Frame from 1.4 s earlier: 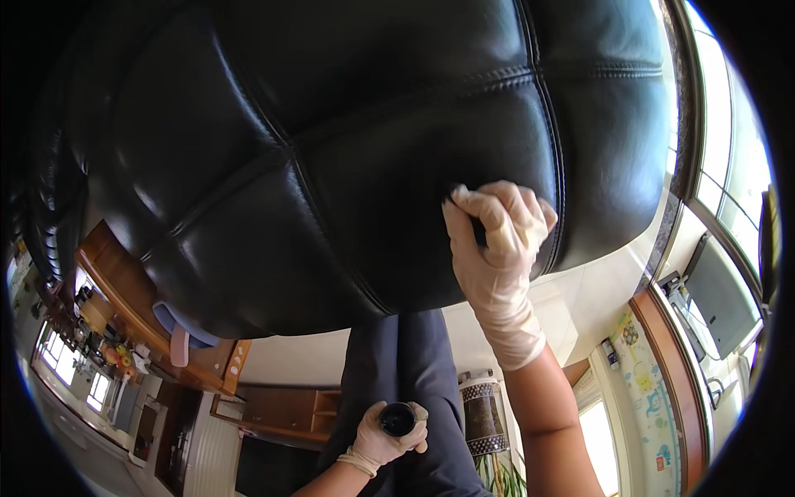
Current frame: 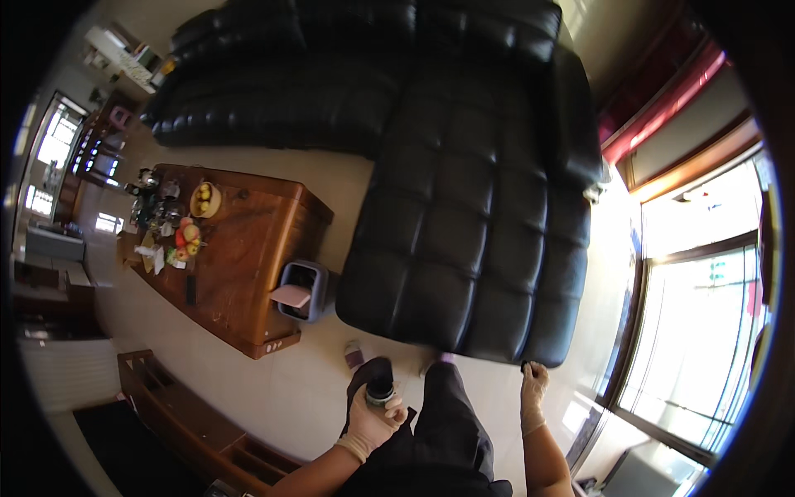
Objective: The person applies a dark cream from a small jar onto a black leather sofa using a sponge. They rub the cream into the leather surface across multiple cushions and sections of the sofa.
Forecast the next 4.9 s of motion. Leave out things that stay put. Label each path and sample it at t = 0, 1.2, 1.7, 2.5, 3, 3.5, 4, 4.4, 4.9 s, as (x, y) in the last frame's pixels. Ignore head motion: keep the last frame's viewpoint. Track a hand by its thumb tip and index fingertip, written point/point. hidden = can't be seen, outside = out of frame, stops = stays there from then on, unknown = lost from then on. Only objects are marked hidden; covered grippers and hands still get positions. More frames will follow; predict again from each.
small jar of black cream with green label: (379, 388) (203, 361) (203, 362) (208, 368) (191, 393) (189, 448) (173, 475) (126, 421) (89, 386)
small black-stained sponge: (527, 367) (479, 378) (483, 365) (494, 350) (474, 330) (333, 308) (264, 332) (270, 317) (173, 272)
left hand: (371, 383)/(395, 385) (201, 355)/(211, 349) (201, 356)/(211, 351) (201, 365)/(213, 357) (185, 393)/(191, 380) (187, 450)/(185, 438) (173, 478)/(169, 465) (126, 424)/(123, 411) (90, 394)/(89, 377)
right hand: (526, 364)/(528, 364) (478, 374)/(481, 375) (484, 360)/(486, 361) (492, 346)/(495, 345) (472, 327)/(477, 327) (328, 305)/(335, 301) (259, 332)/(265, 330) (267, 317)/(274, 318) (170, 272)/(174, 271)

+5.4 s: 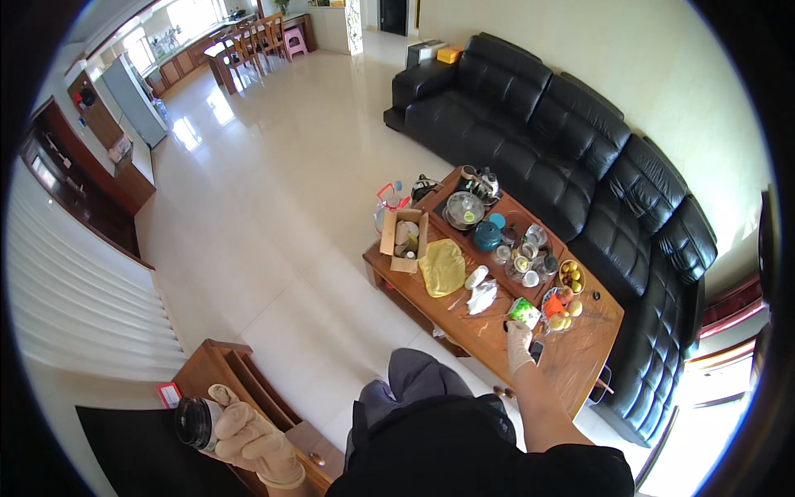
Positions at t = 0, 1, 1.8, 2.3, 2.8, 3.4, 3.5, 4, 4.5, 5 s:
small jar of black cream with green label: (200, 424) (232, 32) (295, 42) (359, 36) (417, 28) (455, 33) (457, 34) (476, 39) (502, 50) (528, 63)
small black-stained sponge: (507, 326) (440, 187) (407, 259) (477, 176) (416, 207) (397, 159) (393, 157) (411, 171) (419, 189) (404, 187)
left hand: (202, 435)/(208, 393) (232, 22)/(220, 20) (291, 44)/(305, 41) (356, 33)/(367, 39) (415, 27)/(425, 32) (453, 32)/(459, 35) (456, 33)/(462, 36) (475, 38)/(480, 44) (502, 48)/(505, 56) (529, 61)/(530, 68)
right hand: (507, 321)/(508, 321) (443, 183)/(444, 186) (416, 256)/(416, 258) (472, 177)/(478, 177) (420, 206)/(418, 211) (401, 160)/(400, 162) (398, 159)/(395, 160) (415, 173)/(412, 173) (422, 192)/(420, 190) (408, 188)/(406, 192)

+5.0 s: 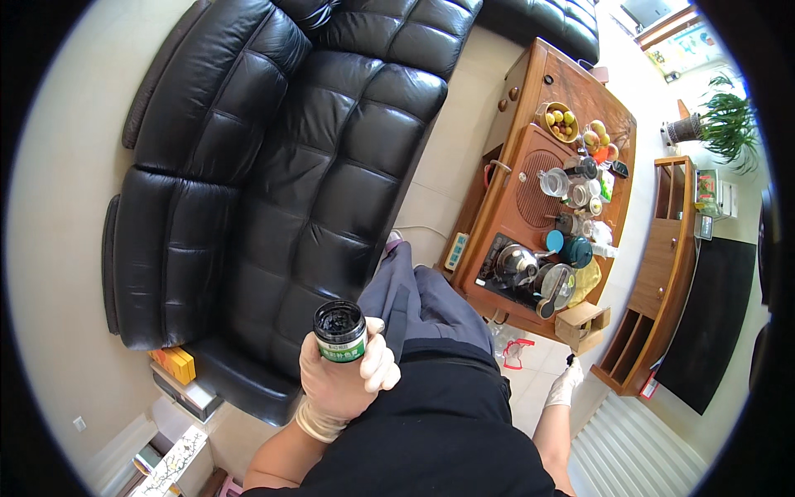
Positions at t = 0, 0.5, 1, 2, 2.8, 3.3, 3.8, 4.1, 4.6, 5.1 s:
small jar of black cream with green label: (340, 332) (300, 257) (324, 179) (364, 65) (351, 49) (351, 53) (360, 59) (367, 63) (357, 85) (365, 86)
small black-stained sponge: (571, 359) (582, 294) (578, 224) (570, 157) (573, 172) (574, 174) (574, 175) (580, 178) (573, 136) (540, 88)
left hand: (307, 326)/(376, 323) (280, 259)/(333, 241) (292, 181)/(353, 166) (333, 72)/(387, 56) (326, 58)/(375, 37) (326, 57)/(378, 42) (334, 62)/(385, 47) (344, 70)/(396, 51) (333, 95)/(381, 70) (348, 91)/(387, 66)
right hand: (574, 356)/(572, 354) (585, 293)/(583, 292) (581, 220)/(578, 221) (575, 153)/(573, 156) (574, 168)/(574, 171) (576, 171)/(576, 174) (579, 172)/(579, 173) (581, 173)/(579, 175) (572, 130)/(569, 133) (541, 83)/(537, 86)

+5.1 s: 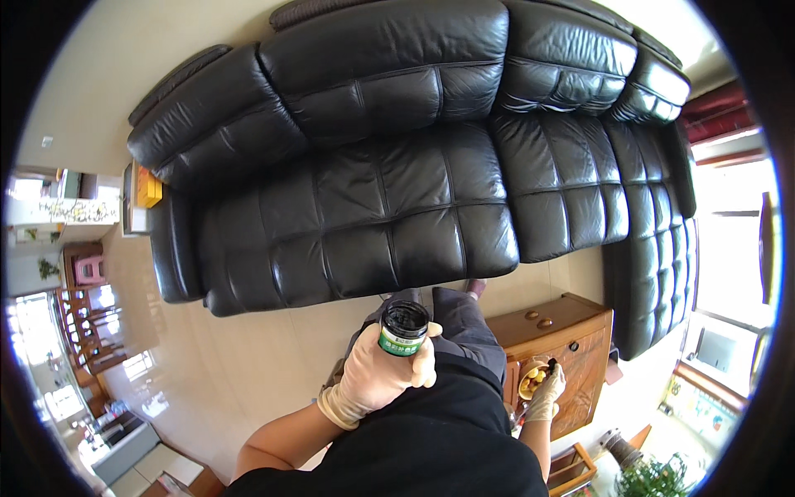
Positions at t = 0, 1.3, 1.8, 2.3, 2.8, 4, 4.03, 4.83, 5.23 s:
small jar of black cream with green label: (404, 329) (508, 377) (503, 384) (500, 380) (539, 375) (592, 337) (592, 335) (542, 304) (514, 313)
small black-stained sponge: (551, 364) (611, 261) (611, 270) (617, 290) (619, 231) (576, 243) (575, 244) (488, 280) (483, 277)
left hand: (389, 321)/(440, 330) (528, 386)/(535, 359) (534, 392)/(530, 366) (494, 390)/(524, 369) (530, 383)/(558, 356) (590, 350)/(591, 320) (589, 349)/(589, 319) (539, 314)/(542, 291) (517, 323)/(503, 303)
right hand: (557, 364)/(553, 360) (613, 258)/(610, 258) (614, 266)/(610, 267) (618, 286)/(617, 284) (621, 227)/(619, 227) (580, 240)/(579, 238) (577, 244)/(576, 241) (496, 277)/(493, 279) (490, 273)/(489, 275)

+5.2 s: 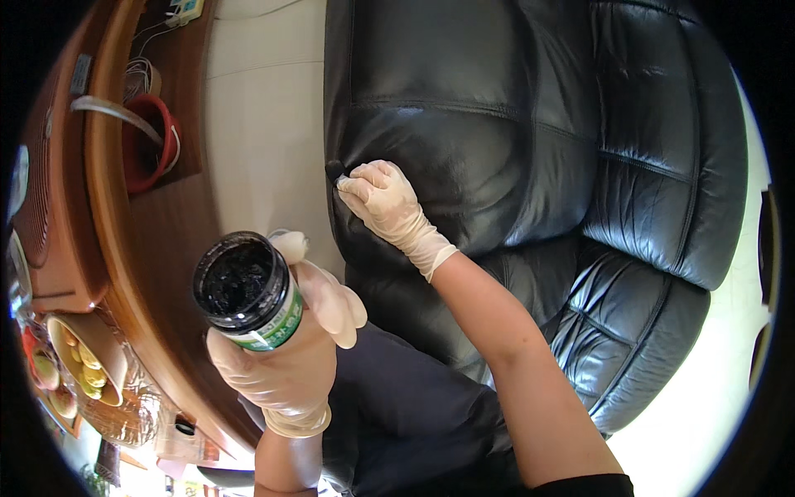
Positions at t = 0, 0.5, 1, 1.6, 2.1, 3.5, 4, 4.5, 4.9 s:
small jar of black cream with green label: (248, 292) (305, 442) (262, 373) (287, 355) (303, 358) (312, 365) (267, 336) (228, 297) (227, 303)
small black-stained sponge: (335, 171) (320, 170) (359, 186) (353, 166) (377, 200) (431, 174) (510, 183) (447, 244) (407, 211)
left hand: (200, 321)/(298, 223) (293, 481)/(318, 376) (245, 405)/(276, 305) (275, 395)/(291, 288) (278, 394)/(317, 294) (277, 400)/(338, 304) (235, 363)/(291, 266) (198, 330)/(255, 250) (202, 336)/(254, 253)
right hand: (345, 193)/(344, 188) (325, 182)/(325, 177) (361, 201)/(366, 201) (358, 184)/(360, 183) (379, 224)/(388, 223) (430, 183)/(439, 182) (522, 188)/(523, 177) (442, 244)/(451, 245) (411, 218)/(417, 221)

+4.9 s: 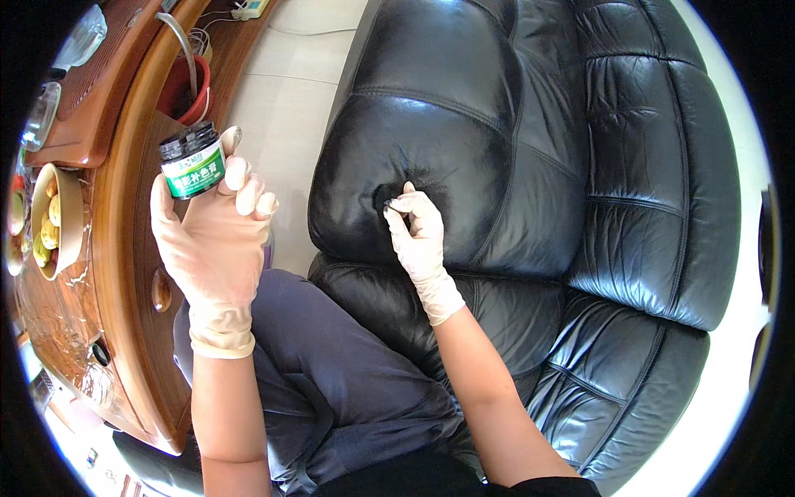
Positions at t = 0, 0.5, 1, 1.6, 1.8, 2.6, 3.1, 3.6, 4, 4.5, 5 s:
small jar of black cream with green label: (193, 160) (189, 171) (184, 166) (188, 253) (232, 296) (287, 290) (292, 292) (297, 292) (301, 294) (307, 294) (332, 309)
small black-stained sponge: (385, 199) (339, 150) (336, 149) (377, 194) (459, 216) (445, 176) (418, 155) (445, 146) (444, 175) (377, 157) (352, 113)
left hand: (157, 174)/(234, 133) (158, 180)/(232, 138) (155, 177)/(220, 142) (159, 269)/(224, 209) (205, 312)/(261, 261) (255, 293)/(317, 270) (257, 301)/(314, 274) (261, 297)/(324, 275) (261, 300)/(330, 273) (266, 302)/(338, 272) (293, 323)/(372, 291)
right hand: (388, 209)/(393, 210) (339, 166)/(344, 158) (337, 164)/(341, 158) (378, 208)/(384, 203) (456, 228)/(463, 228) (444, 186)/(449, 180) (420, 168)/(424, 160) (447, 155)/(451, 147) (445, 186)/(449, 178) (385, 166)/(384, 159) (357, 121)/(359, 113)

